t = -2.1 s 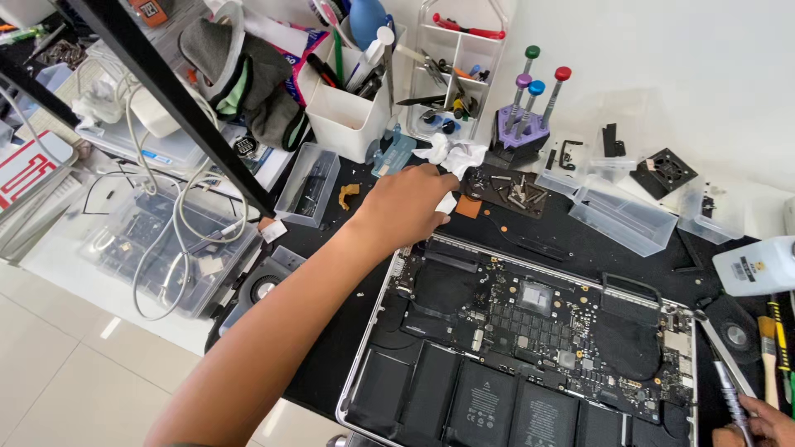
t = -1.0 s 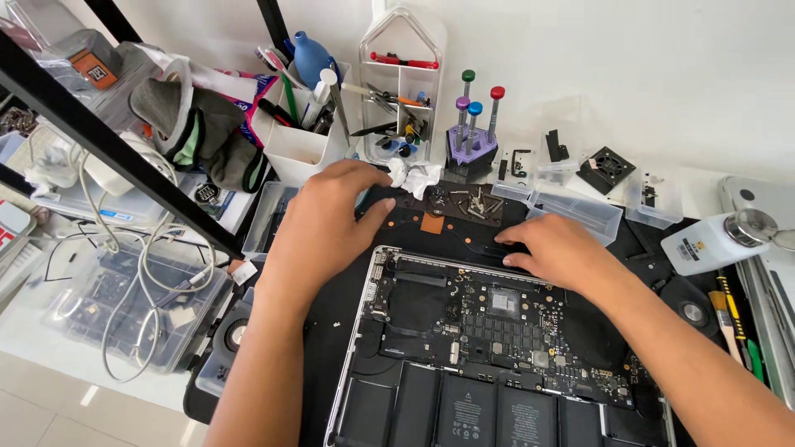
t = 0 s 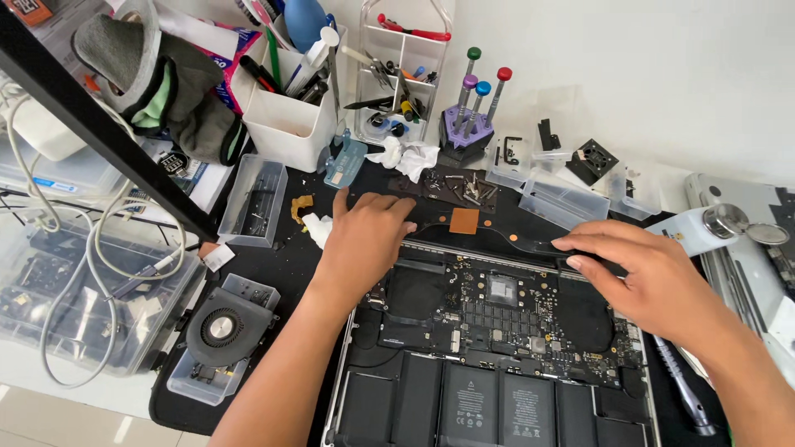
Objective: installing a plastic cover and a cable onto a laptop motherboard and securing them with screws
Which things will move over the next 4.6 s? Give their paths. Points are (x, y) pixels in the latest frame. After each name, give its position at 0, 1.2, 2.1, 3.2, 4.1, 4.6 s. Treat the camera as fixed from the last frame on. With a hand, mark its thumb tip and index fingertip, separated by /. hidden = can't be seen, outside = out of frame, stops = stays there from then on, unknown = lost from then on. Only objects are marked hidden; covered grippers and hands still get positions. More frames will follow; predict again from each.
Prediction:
black curved heat pipe cover: (478, 233) (545, 270) (513, 300) (596, 289) (554, 299) (512, 299)
left hand: (407, 228)/(407, 213) (464, 245)/(488, 244) (448, 286)/(462, 258) (449, 273)/(450, 252) (386, 246)/(395, 241) (370, 217)/(360, 166)
right hand: (577, 263)/(556, 246) (663, 263)/(658, 274) (600, 305)/(594, 294) (687, 305)/(670, 288) (652, 308)/(643, 289) (593, 301)/(587, 284)

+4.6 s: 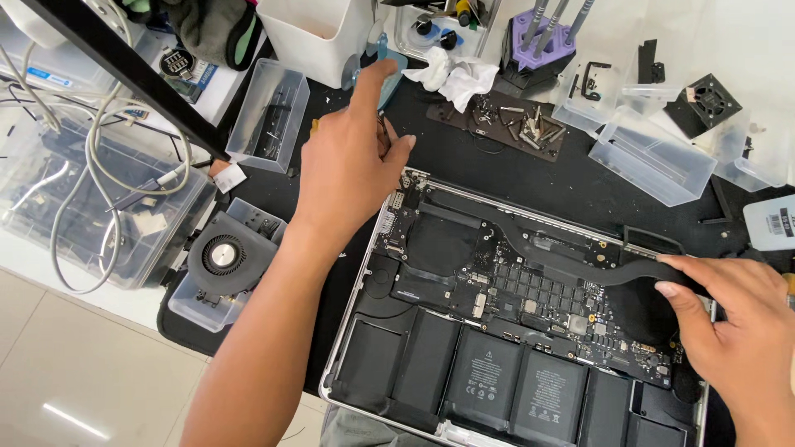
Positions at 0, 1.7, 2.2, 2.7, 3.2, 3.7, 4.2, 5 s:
black curved heat pipe cover: (559, 263) (639, 269) (644, 273) (593, 282) (564, 266) (554, 265) (555, 256) (556, 255)
thin black cable: hidden hidden hidden hidden (371, 137) (369, 137) (375, 129) (403, 126)
left hand: (402, 145)/(394, 74) (438, 226)/(425, 209) (435, 189)/(433, 197) (433, 168)/(430, 181) (435, 166)/(432, 175) (440, 168)/(432, 177) (459, 182)/(448, 179) (473, 222)/(475, 207)
right hand: (667, 282)/(665, 261) (758, 294)/(747, 275) (753, 295)/(744, 276) (710, 294)/(705, 273) (661, 281)/(663, 261) (653, 284)/(657, 262) (651, 270)/(651, 251) (642, 266)/(645, 245)

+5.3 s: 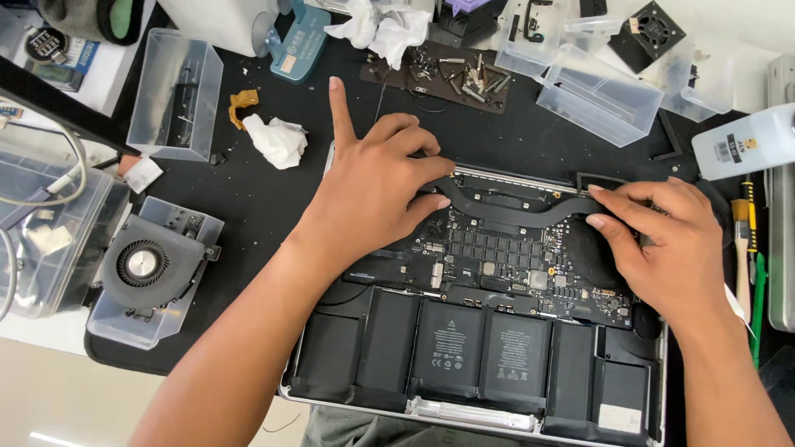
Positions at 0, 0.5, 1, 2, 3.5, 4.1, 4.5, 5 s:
thin black cable: (379, 99) (404, 109) (405, 108) (404, 107) (414, 112) (416, 111) (335, 78) (323, 82)
left hand: (443, 203)/(448, 175) (453, 204)/(456, 181) (454, 204)/(456, 179) (443, 197)/(456, 178) (435, 176)/(445, 175) (442, 189)/(452, 176) (404, 164)/(415, 136) (375, 131)/(397, 128)

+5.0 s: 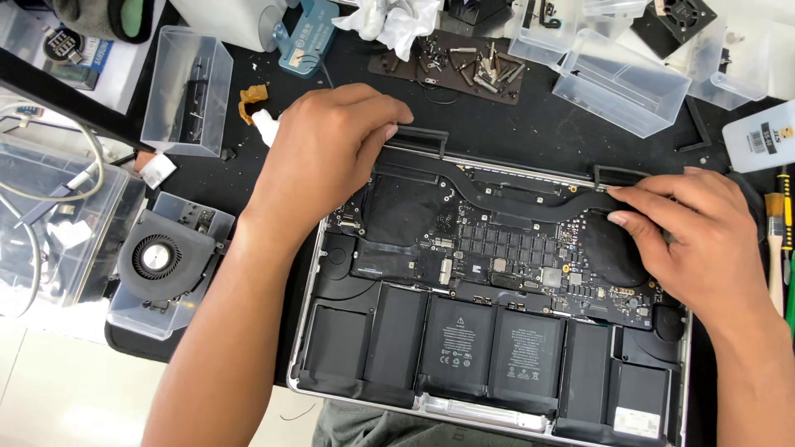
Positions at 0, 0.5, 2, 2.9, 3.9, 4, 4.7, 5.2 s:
thin black cable: (327, 75) (328, 81) (340, 78) (343, 81) (330, 86) (330, 85) (330, 85) (335, 82)
left hand: (381, 125)/(402, 121) (385, 155)/(405, 158) (402, 162)/(403, 163) (412, 159)/(403, 166) (406, 157)/(409, 158) stops
right hand: (614, 211)/(617, 193) (617, 213)/(616, 195) (617, 211)/(619, 195) (659, 225)/(664, 189) (672, 196)/(676, 178) (672, 195)/(675, 178) (675, 205)/(668, 180) (672, 205)/(670, 181)

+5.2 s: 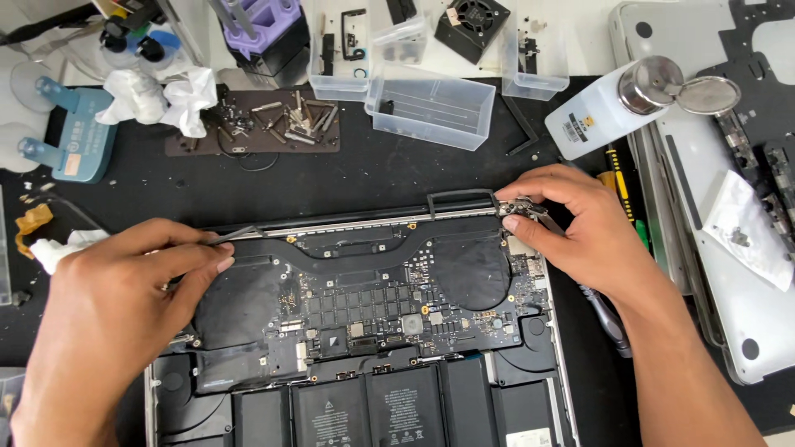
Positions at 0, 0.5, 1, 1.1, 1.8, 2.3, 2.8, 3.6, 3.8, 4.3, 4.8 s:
black curved heat pipe cover: (354, 262) (351, 263) (363, 256) (368, 256) (351, 250) (353, 254) (355, 252) (369, 259) stops
thin black cable: (79, 214) (87, 206) (182, 225) (199, 229) stops
left hand: (217, 257)/(222, 257) (216, 261)/(224, 258) (264, 277)/(254, 267) (289, 293)/(280, 291) (340, 300)/(334, 284) (323, 291)/(333, 296) (324, 290)/(335, 291) (341, 296)/(358, 272) stops
right hand: (506, 223)/(498, 200) (509, 222)/(501, 196) (512, 221)/(502, 188) (513, 220)/(503, 184) (387, 300)/(373, 268) (389, 291)/(373, 272) (397, 290)/(376, 269) (519, 211)/(511, 187) (508, 215)/(498, 197) (505, 214)/(496, 199) (538, 220)/(534, 176)

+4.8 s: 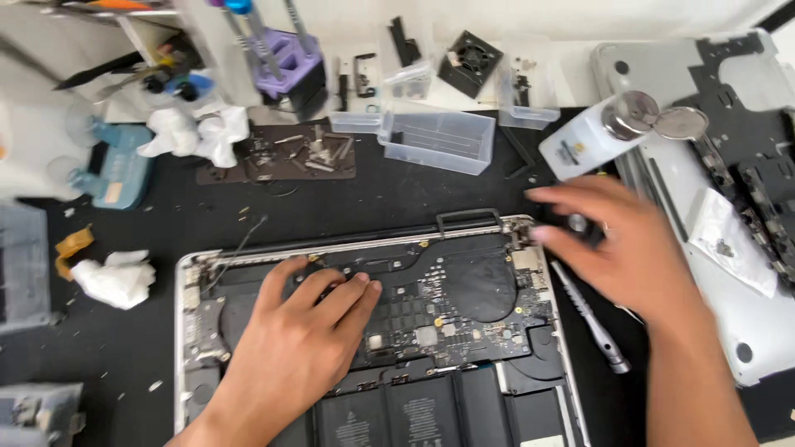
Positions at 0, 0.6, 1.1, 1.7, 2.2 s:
black curved heat pipe cover: (385, 276) (356, 288) (319, 313) (342, 299) (355, 296)
left hand: (359, 310)/(372, 287) (345, 316)/(364, 294) (317, 310)/(311, 309) (340, 330)/(337, 330) (350, 331)/(351, 310)
right hand: (540, 236)/(535, 197) (562, 292)/(562, 253) (337, 190)/(332, 173) (461, 169)/(451, 99) (460, 174)/(442, 105)

